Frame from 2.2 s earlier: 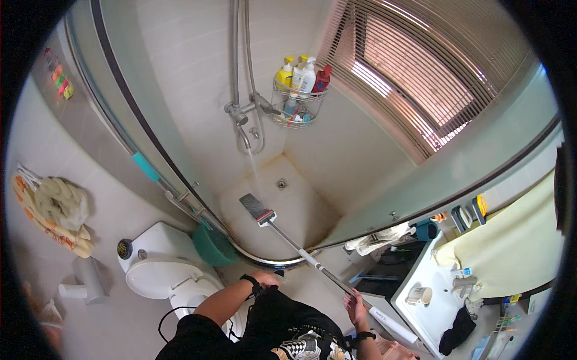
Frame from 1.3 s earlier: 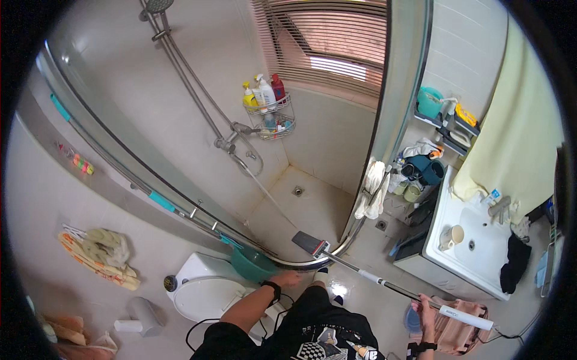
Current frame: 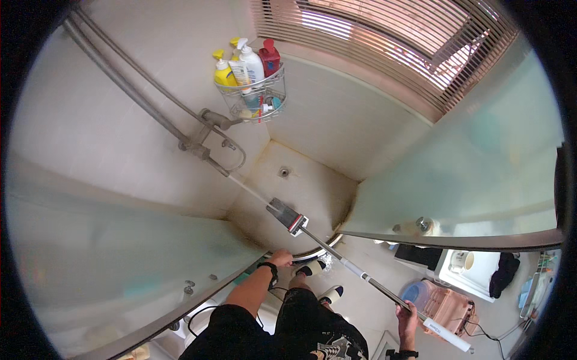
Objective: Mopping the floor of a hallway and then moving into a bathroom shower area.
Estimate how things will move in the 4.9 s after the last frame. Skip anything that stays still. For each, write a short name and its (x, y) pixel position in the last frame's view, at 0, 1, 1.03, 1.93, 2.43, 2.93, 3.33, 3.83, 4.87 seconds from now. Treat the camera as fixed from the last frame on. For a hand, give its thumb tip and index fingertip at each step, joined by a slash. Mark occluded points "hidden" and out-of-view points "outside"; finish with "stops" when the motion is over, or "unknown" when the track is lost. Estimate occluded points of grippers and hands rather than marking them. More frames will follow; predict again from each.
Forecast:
flat mop with metal and white handle: (364, 276) (361, 283) (362, 284) (353, 291) (353, 291) (350, 285) (347, 296) (354, 282) (355, 287)
left hand: (291, 255)/(291, 260) (245, 139)/(243, 119) (245, 139)/(243, 119) (235, 141)/(234, 130) (247, 150)/(242, 145) (261, 170)/(254, 170) (252, 154)/(251, 158) (222, 124)/(226, 131) (226, 119)/(241, 118)
right hand: (412, 304)/(407, 302) (404, 316)/(400, 316) (405, 316)/(400, 315) (394, 326)/(387, 323) (394, 331)/(386, 325) (397, 334)/(394, 329) (416, 359)/(411, 346) (446, 359)/(440, 351) outside

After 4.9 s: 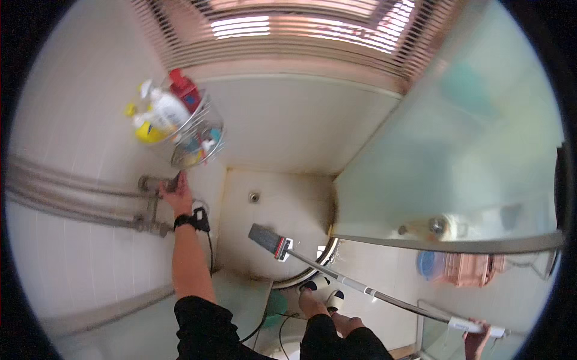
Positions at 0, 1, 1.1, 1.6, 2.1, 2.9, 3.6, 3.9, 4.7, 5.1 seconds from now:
flat mop with metal and white handle: (370, 292) (387, 321) (384, 323) (378, 325) (373, 355) outside (365, 349) (356, 341) (344, 332) (337, 337)
left hand: (161, 183)/(175, 173) (371, 311)/(370, 303) (368, 308)/(363, 306) (359, 300)/(349, 289) (334, 318)/(327, 304) unknown
right hand: (490, 324)/(482, 320) (466, 343)/(459, 342) (461, 347)/(456, 342) (469, 359)/(467, 354) outside outside (366, 349)/(361, 339) (345, 330)/(348, 326) (331, 327)/(337, 328) (324, 332)/(327, 335)

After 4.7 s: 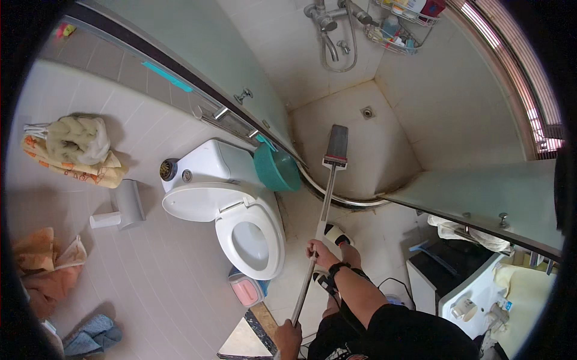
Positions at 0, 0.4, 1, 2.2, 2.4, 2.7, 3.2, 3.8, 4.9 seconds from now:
left hand: (299, 323)/(291, 328) (299, 295)/(286, 295) (314, 260)/(307, 269) (275, 353)/(271, 344) (272, 357)/(268, 352) (266, 346)/(258, 349) (294, 324)/(281, 327) (315, 266)/(306, 275) outside
right hand: (310, 241)/(312, 247) (303, 236)/(300, 242) (312, 225)/(313, 233) (345, 173)/(347, 180) (345, 168)/(345, 176) (339, 166)/(342, 176) (333, 185)/(335, 195) (321, 213)/(319, 218) (347, 159)/(349, 166)

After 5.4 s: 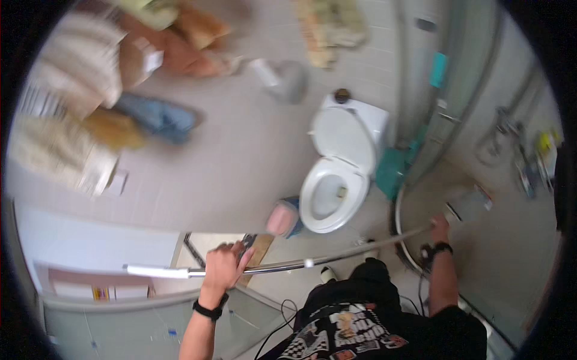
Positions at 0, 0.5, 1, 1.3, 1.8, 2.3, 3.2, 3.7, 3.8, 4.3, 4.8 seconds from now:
flat mop with metal and white handle: (308, 263) (315, 288) (276, 316) (266, 309) (245, 288) (208, 267) (162, 246) (148, 254) (148, 254) (141, 276) (141, 308)
left hand: (252, 252)/(241, 252) (150, 275)/(151, 280) (146, 319)/(150, 321) (153, 314)/(159, 316) (136, 284)/(143, 287) (129, 256)/(134, 259) (112, 236)/(114, 238) (104, 250)/(106, 252) (105, 252)/(107, 255) (103, 286)/(103, 288) (111, 320)/(111, 323)
right hand: (431, 220)/(434, 215) (447, 232)/(449, 218) (409, 239)/(413, 230) (397, 250)/(403, 244) (380, 254)/(386, 251) (264, 235)/(269, 232) (215, 227)/(219, 226) (191, 233)/(194, 232) (187, 233)/(190, 231) (181, 256)/(184, 254) (173, 279)/(174, 277)

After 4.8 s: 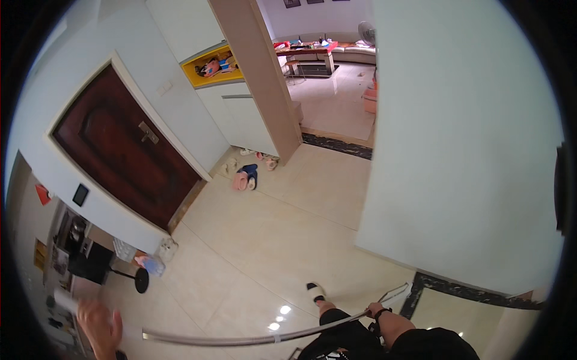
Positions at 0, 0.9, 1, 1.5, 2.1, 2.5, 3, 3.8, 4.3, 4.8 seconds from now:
flat mop with metal and white handle: (277, 338) (215, 219) (217, 214) (271, 183) (291, 145) (298, 125) (302, 96) (314, 101) (328, 101) (324, 102)
left hand: (114, 312)/(106, 317) (158, 243)/(153, 252) (162, 238)/(156, 245) (225, 230)/(222, 228) (235, 170)/(228, 170) (244, 138)/(237, 141) (250, 89)/(246, 89) (260, 50)/(254, 49) (284, 78)/(279, 78) (277, 92)/(274, 92)
right hand: (365, 311)/(369, 311) (264, 234)/(268, 238) (264, 233)/(267, 236) (271, 201)/(276, 209) (268, 161)/(264, 165) (287, 140)/(285, 150) (330, 119)/(330, 126) (340, 132)/(339, 136) (347, 117)/(345, 121) (337, 117)/(334, 120)

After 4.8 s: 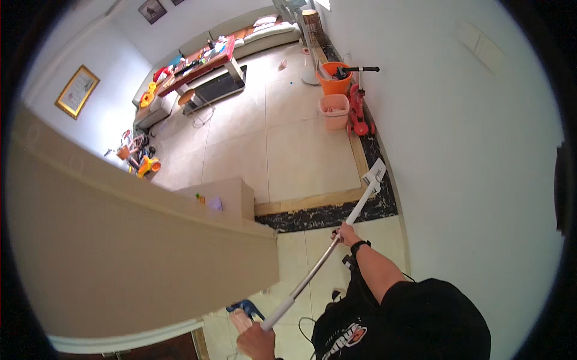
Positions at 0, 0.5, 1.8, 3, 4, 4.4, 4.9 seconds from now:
flat mop with metal and white handle: (335, 241) (339, 288) (366, 349) outside (404, 320) (396, 258) (385, 190)
left hand: (265, 326)/(261, 332) (257, 357)/outside outside outside (409, 344)/(397, 338) (409, 292)/(399, 297) (397, 250)/(397, 256)
right hand: (345, 221)/(341, 228) (341, 269)/(341, 269) (363, 322)/(363, 323) outside outside (407, 318)/(402, 328) (401, 257)/(398, 271)

